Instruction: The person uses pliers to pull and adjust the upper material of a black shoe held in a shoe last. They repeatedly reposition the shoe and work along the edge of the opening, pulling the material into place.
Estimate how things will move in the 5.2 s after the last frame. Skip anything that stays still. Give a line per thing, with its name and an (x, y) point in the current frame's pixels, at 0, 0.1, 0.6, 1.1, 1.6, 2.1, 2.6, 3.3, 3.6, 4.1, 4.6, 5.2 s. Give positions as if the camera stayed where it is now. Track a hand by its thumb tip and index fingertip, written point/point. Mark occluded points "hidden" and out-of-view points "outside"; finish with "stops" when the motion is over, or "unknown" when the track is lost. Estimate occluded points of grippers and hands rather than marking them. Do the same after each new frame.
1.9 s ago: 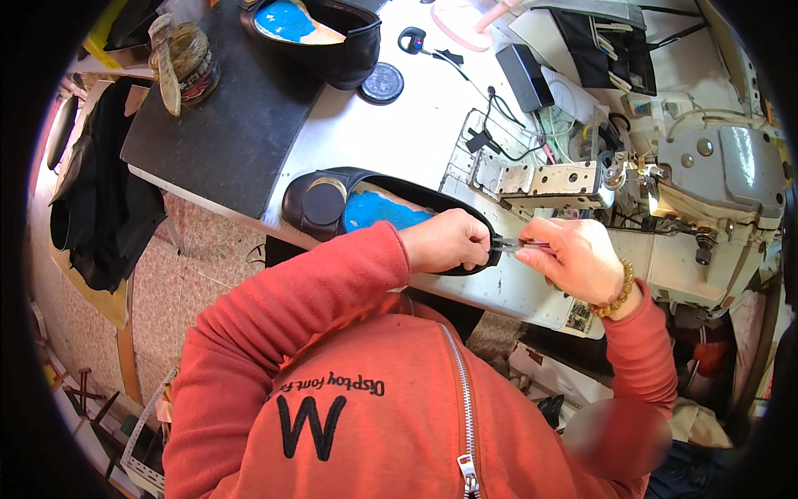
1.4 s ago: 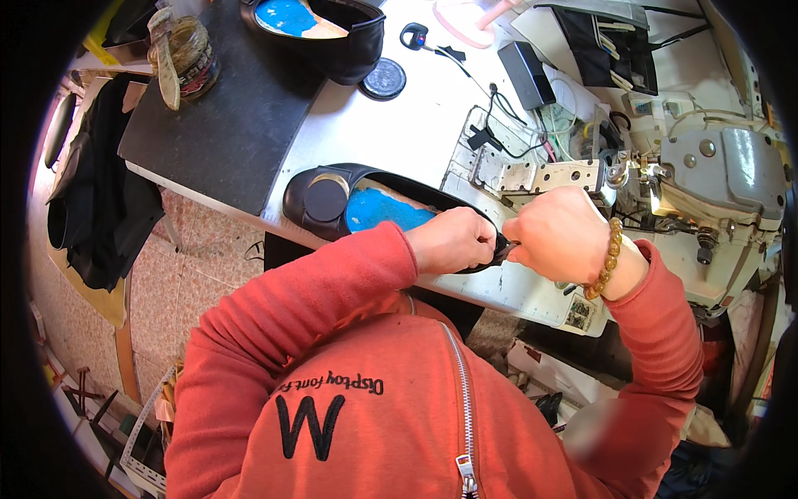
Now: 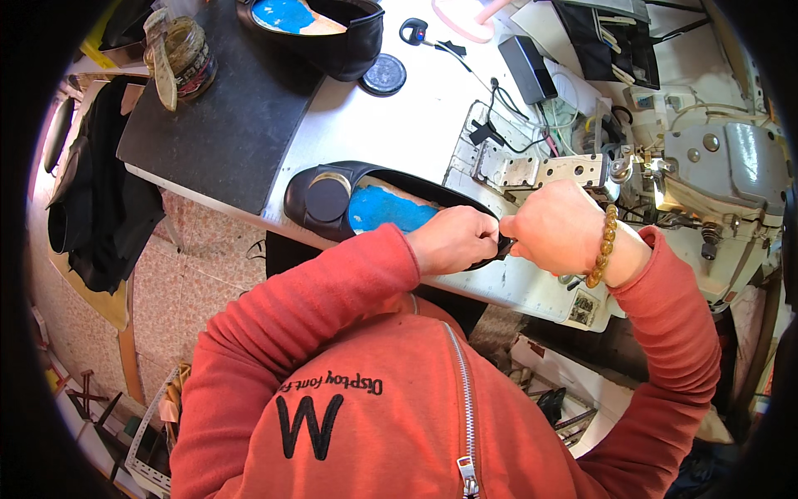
black shoe with blue insole: (387, 206) (387, 207) (390, 210) (391, 211) (391, 211) (391, 210) (392, 209) (393, 212) (392, 213) (422, 204) (493, 181) (498, 174)
pink-handled pliers: (510, 243) (509, 244) (511, 244) (514, 243) (512, 244) (529, 235) (513, 230) (514, 229) (519, 240) (505, 256) (503, 263) (504, 254)
left hand: (490, 247)/(494, 255) (490, 247)/(493, 255) (497, 254)/(492, 259) (494, 252)/(490, 257) (493, 248)/(490, 253) (493, 253)/(489, 257) (486, 253)/(485, 247) (486, 253)/(480, 247) (477, 240)/(473, 245) (489, 219)/(479, 238) (490, 189)/(485, 211) (495, 184)/(490, 208)
right hand: (524, 249)/(530, 241) (524, 248)/(530, 240) (535, 240)/(539, 237) (524, 251)/(542, 238) (522, 252)/(539, 243) (511, 242)/(526, 234) (505, 250)/(513, 227) (499, 246)/(511, 219) (537, 237)/(511, 227) (508, 247)/(502, 250) (506, 264)/(490, 244) (509, 254)/(492, 236)

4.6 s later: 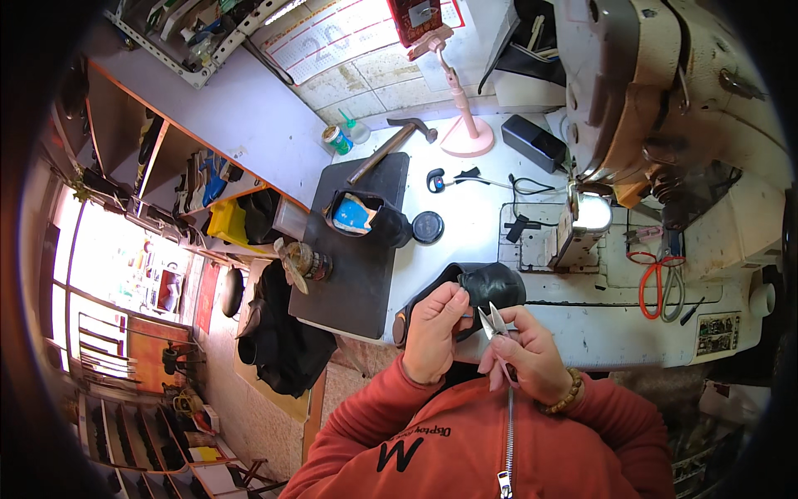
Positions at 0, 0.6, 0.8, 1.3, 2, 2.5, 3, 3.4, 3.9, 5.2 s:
left hand: (461, 291)/(463, 306) (463, 286)/(470, 302) (464, 287)/(469, 303) (464, 286)/(471, 298) (476, 292)/(482, 305) (476, 293)/(482, 306) (476, 294)/(482, 308) (473, 293)/(479, 306) (473, 293)/(480, 307) (480, 293)/(482, 311)
right hand: (495, 338)/(487, 326) (496, 329)/(488, 320) (497, 328)/(489, 321) (494, 330)/(492, 316) (506, 334)/(496, 323) (505, 332)/(494, 324) (510, 328)/(503, 317) (505, 333)/(494, 325) (502, 334)/(495, 325) (502, 328)/(500, 313)

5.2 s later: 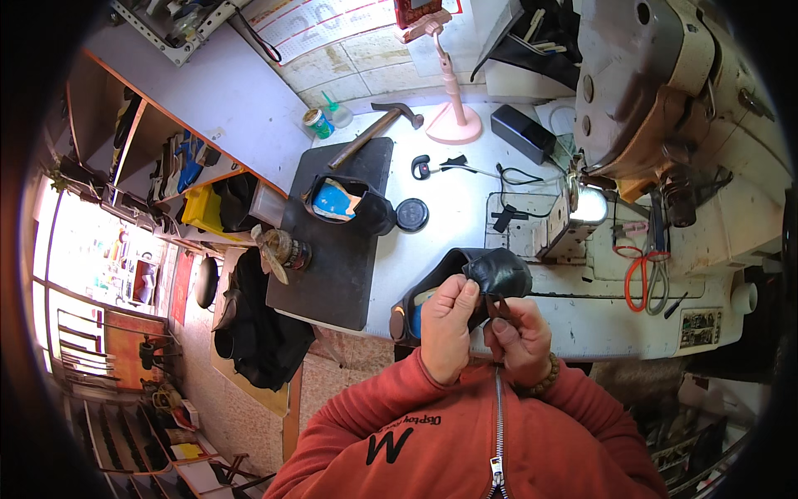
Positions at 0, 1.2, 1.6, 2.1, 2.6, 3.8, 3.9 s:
pink-handled pliers: (499, 319) (502, 329) (501, 328) (519, 325) (500, 329) stops
left hand: (473, 283)/(475, 302) (462, 286)/(467, 305) (463, 286)/(466, 306) (465, 293)/(470, 311) (456, 286)/(461, 304) (459, 286)/(462, 305) unknown
right hand: (495, 319)/(493, 304) (505, 322)/(493, 319) (504, 322)/(494, 318) (521, 319)/(514, 306) (501, 323)/(491, 319) stops

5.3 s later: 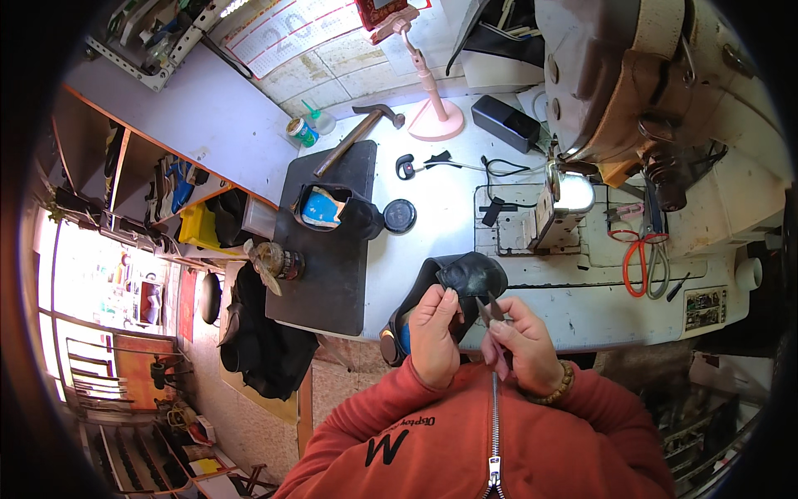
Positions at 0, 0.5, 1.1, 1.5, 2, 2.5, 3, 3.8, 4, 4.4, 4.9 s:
black shoe with blue insole: (446, 279) (448, 281) (447, 282) (448, 286) (445, 281) (446, 281) (446, 280) (447, 284) (448, 284) (449, 285) (439, 309)
pink-handled pliers: (495, 328) (491, 327) (494, 326) (513, 305) (493, 327) (493, 325) (494, 323) (496, 329) (496, 329) (494, 326) (517, 302)
right hand: (498, 319)/(488, 316) (492, 322)/(482, 319) (494, 319)/(484, 318) (504, 306)/(500, 297) (493, 320)/(484, 318) (493, 318)/(483, 314) (493, 318)/(485, 316) (497, 322)/(489, 322) (497, 323)/(488, 323) (495, 323)/(487, 319) (506, 305)/(508, 298)

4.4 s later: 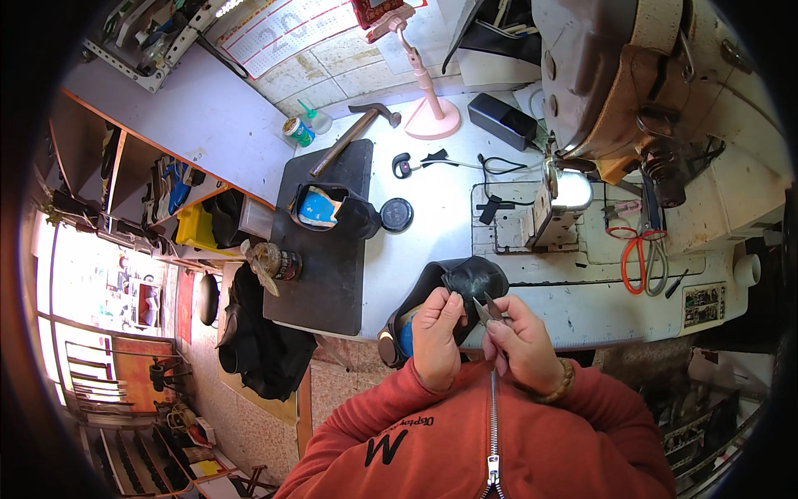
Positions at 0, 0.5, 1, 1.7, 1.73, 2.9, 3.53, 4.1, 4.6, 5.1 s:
black shoe with blue insole: (446, 283) (437, 308) (438, 319) (452, 317) (453, 317) (455, 316) (469, 316) stops
pink-handled pliers: (493, 324) (515, 300) (528, 291) (533, 279) (532, 277) (538, 286) (532, 338) stops
left hand: (456, 294)/(456, 315) (488, 305)/(491, 309) (506, 299)/(511, 301) (520, 296)/(521, 297) (519, 296)/(521, 297) (523, 306)/(520, 306) (531, 302)/(531, 298) stops
right hand: (493, 321)/(485, 318) (505, 303)/(507, 296) (513, 298)/(518, 284) (527, 293)/(526, 265) (528, 292)/(527, 262) (531, 299)/(528, 263) (538, 321)/(522, 333) stops

